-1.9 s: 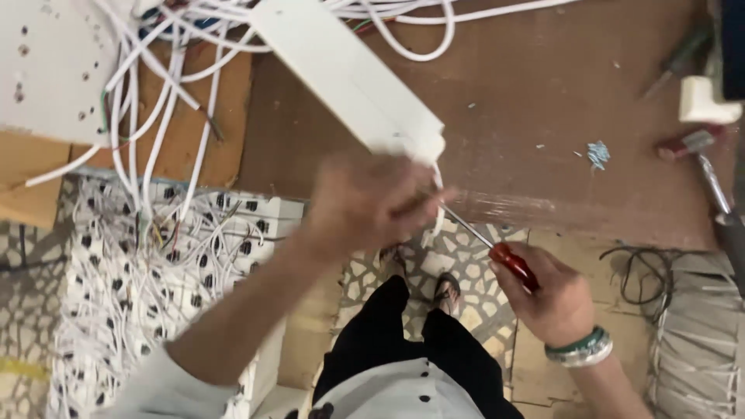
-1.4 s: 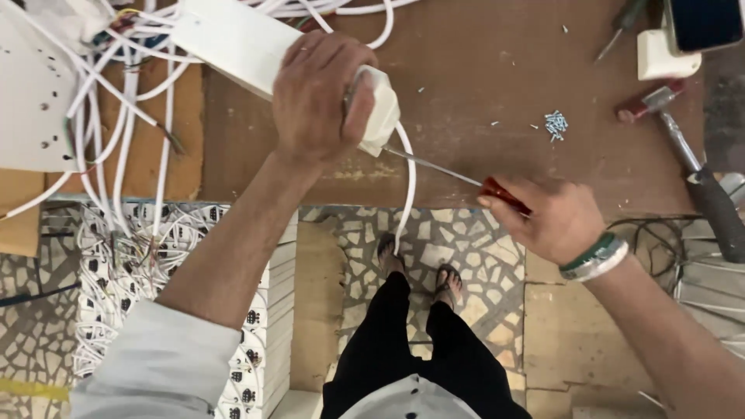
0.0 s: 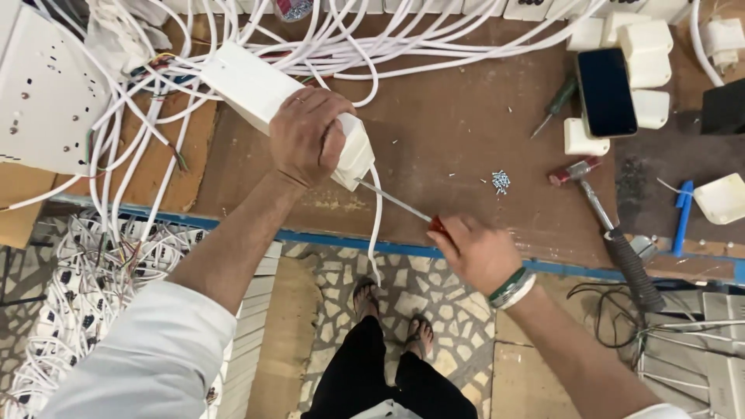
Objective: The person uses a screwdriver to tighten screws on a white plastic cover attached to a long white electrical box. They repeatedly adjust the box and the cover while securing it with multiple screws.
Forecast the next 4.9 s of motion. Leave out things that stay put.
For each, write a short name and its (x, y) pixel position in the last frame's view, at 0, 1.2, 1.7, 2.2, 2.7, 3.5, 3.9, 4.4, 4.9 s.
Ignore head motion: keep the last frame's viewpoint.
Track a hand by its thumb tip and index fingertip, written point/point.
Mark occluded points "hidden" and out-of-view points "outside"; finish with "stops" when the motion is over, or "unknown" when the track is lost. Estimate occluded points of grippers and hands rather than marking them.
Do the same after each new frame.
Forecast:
long white electrical box with end cover and cable: (283, 111) (267, 106) (267, 110) (269, 111) (272, 119) (284, 119) (282, 119) (281, 123) (288, 123)
red-handled screwdriver: (424, 218) (425, 224) (413, 228) (415, 228) (417, 228) (413, 218) stops
left hand: (338, 125)/(346, 111) (331, 133)/(338, 115) (326, 138)/(331, 118) (332, 139)/(334, 123) (330, 141)/(333, 126) (316, 122)/(311, 126) (319, 120)/(331, 135) (318, 123)/(330, 134) (322, 125)/(327, 138)
right hand: (431, 234)/(443, 222) (435, 240)/(443, 225) (426, 245)/(433, 231) (432, 236)/(429, 246) (437, 225)/(430, 243) (428, 227)/(436, 218) (429, 230)/(434, 225) stops

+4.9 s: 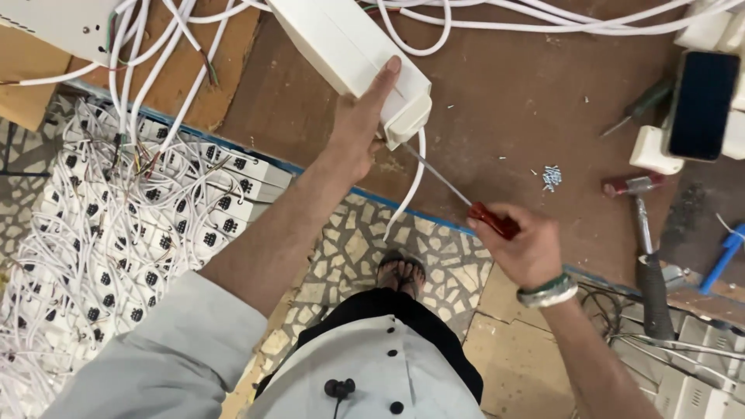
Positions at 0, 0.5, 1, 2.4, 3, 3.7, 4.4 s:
long white electrical box with end cover and cable: (348, 54) (351, 54) (349, 54) (342, 55) (345, 58) (350, 55) (335, 44)
red-handled screwdriver: (463, 200) (465, 203) (464, 206) (460, 205) (466, 210) (464, 207) (509, 192)
left hand: (394, 69)/(387, 80) (396, 70)/(389, 82) (393, 70)/(386, 75) (387, 72)/(385, 84) (385, 79)/(375, 87) (386, 77)/(367, 94) (379, 67)/(381, 73)
right hand: (475, 222)/(486, 210) (480, 227)/(485, 217) (474, 232)/(480, 218) (476, 218)/(475, 227) (477, 207)/(473, 231) (472, 221)/(479, 213) (515, 214)/(526, 193)

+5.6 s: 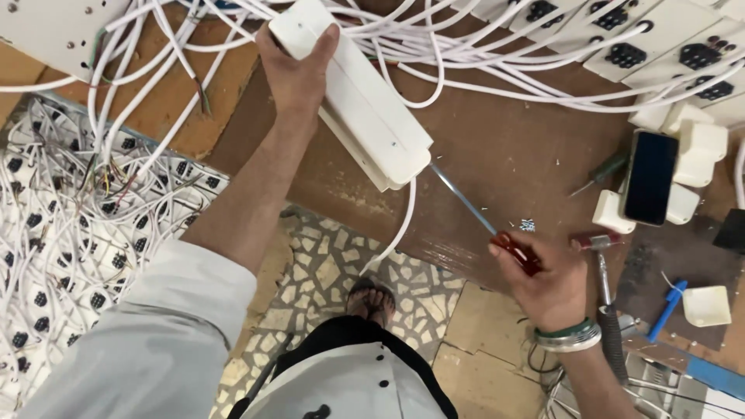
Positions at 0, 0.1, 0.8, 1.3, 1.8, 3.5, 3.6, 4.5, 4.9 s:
long white electrical box with end cover and cable: (355, 99) (358, 100) (365, 109) (364, 73) (360, 75) (361, 90) (361, 90) (352, 92) (350, 93)
red-handled screwdriver: (487, 225) (487, 228) (488, 232) (454, 237) (459, 237) (447, 237) (449, 241) (468, 231) (477, 226)
left hand: (333, 32)/(287, 17) (334, 29)/(286, 11) (344, 39)/(301, 18) (384, 51)/(322, 42) (346, 8)/outside unknown
right hand: (496, 247)/(508, 234) (495, 252)/(506, 237) (506, 249)/(495, 241) (461, 259)/(469, 244) (467, 261)/(483, 244) (465, 252)/(458, 256) (465, 255)/(459, 255) (482, 257)/(487, 242) (486, 247)/(495, 233)

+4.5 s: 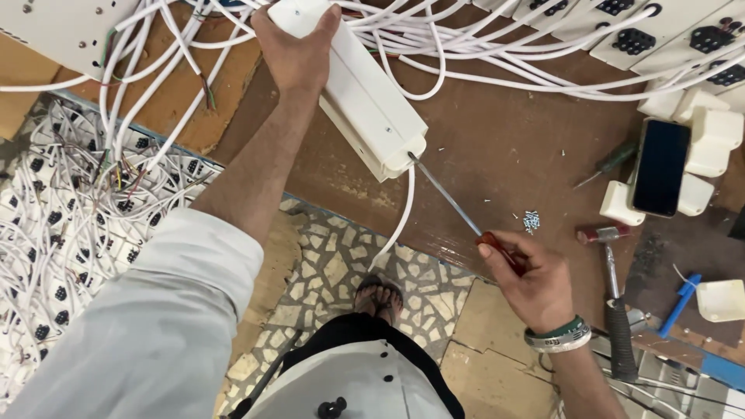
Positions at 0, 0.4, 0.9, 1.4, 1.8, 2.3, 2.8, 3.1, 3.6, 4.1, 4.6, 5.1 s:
long white electrical box with end cover and cable: (354, 90) (353, 91) (352, 84) (351, 78) (350, 73) (347, 78) (353, 75) (351, 73) (353, 75) (354, 79) (352, 70) (349, 69)
red-handled screwdriver: (471, 226) (481, 221) (481, 228) (487, 226) (496, 184) (454, 151) (454, 151) (454, 151) (453, 159) (483, 209) (447, 239) (451, 237)
right hand: (486, 251)/(491, 237) (490, 241)/(499, 227) (501, 238)/(487, 240) (504, 225)/(494, 246) (492, 205)/(506, 187) (412, 143)/(403, 149) (420, 140)/(412, 151) (417, 141)/(409, 150) (439, 186)/(476, 173) (485, 251)/(476, 246) (456, 268)/(466, 246) (460, 265)/(470, 244)

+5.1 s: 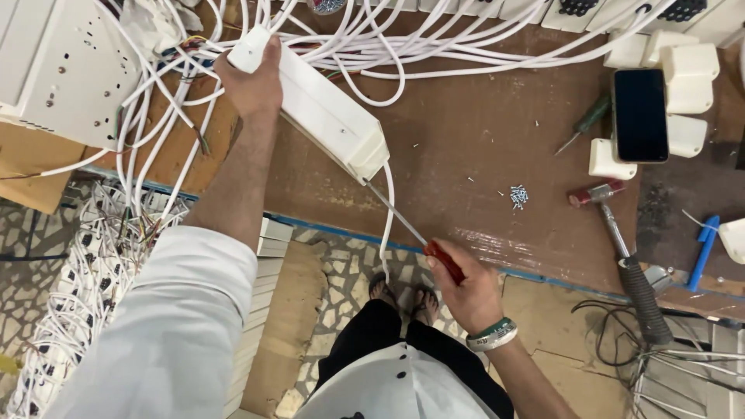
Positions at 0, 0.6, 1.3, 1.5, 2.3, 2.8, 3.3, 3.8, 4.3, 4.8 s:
left hand: (274, 40)/(235, 47) (276, 42)/(238, 44) (275, 58)/(235, 55) stops
right hand: (434, 262)/(441, 241) (433, 258)/(440, 237) (446, 232)/(440, 238) (447, 233)/(439, 245) (444, 238)/(444, 243) (445, 236)/(445, 243) (435, 239)/(426, 251) (434, 244)/(426, 253) (428, 253)/(425, 254) (431, 243)/(427, 248)

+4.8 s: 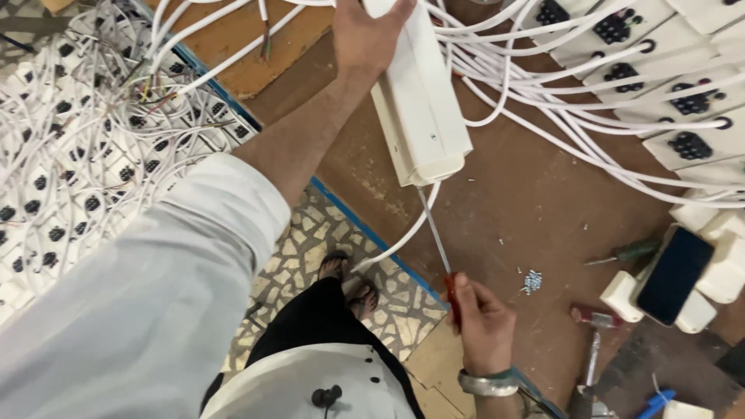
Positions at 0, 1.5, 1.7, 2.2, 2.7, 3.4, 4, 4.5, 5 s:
long white electrical box with end cover and cable: (413, 84) (422, 72) (422, 72) (422, 72) (422, 78) (424, 81) (426, 73) (422, 76) (419, 73)
red-handled screwdriver: (447, 265) (453, 244) (450, 246) (446, 250) (449, 252) (454, 254) (456, 256) (452, 257) (462, 252)
left hand: outside (441, 207)/(448, 216) (438, 208)/(447, 215) (435, 203)/(444, 211) (440, 159)/(440, 167) stops
right hand: (460, 279)/(449, 278) (466, 277)/(449, 284) (455, 276)/(457, 271) (463, 283)/(462, 266) (458, 283)/(456, 266) (478, 286)/(453, 288) (478, 285)/(448, 275) (482, 287)/(451, 276) (460, 287)/(475, 264)

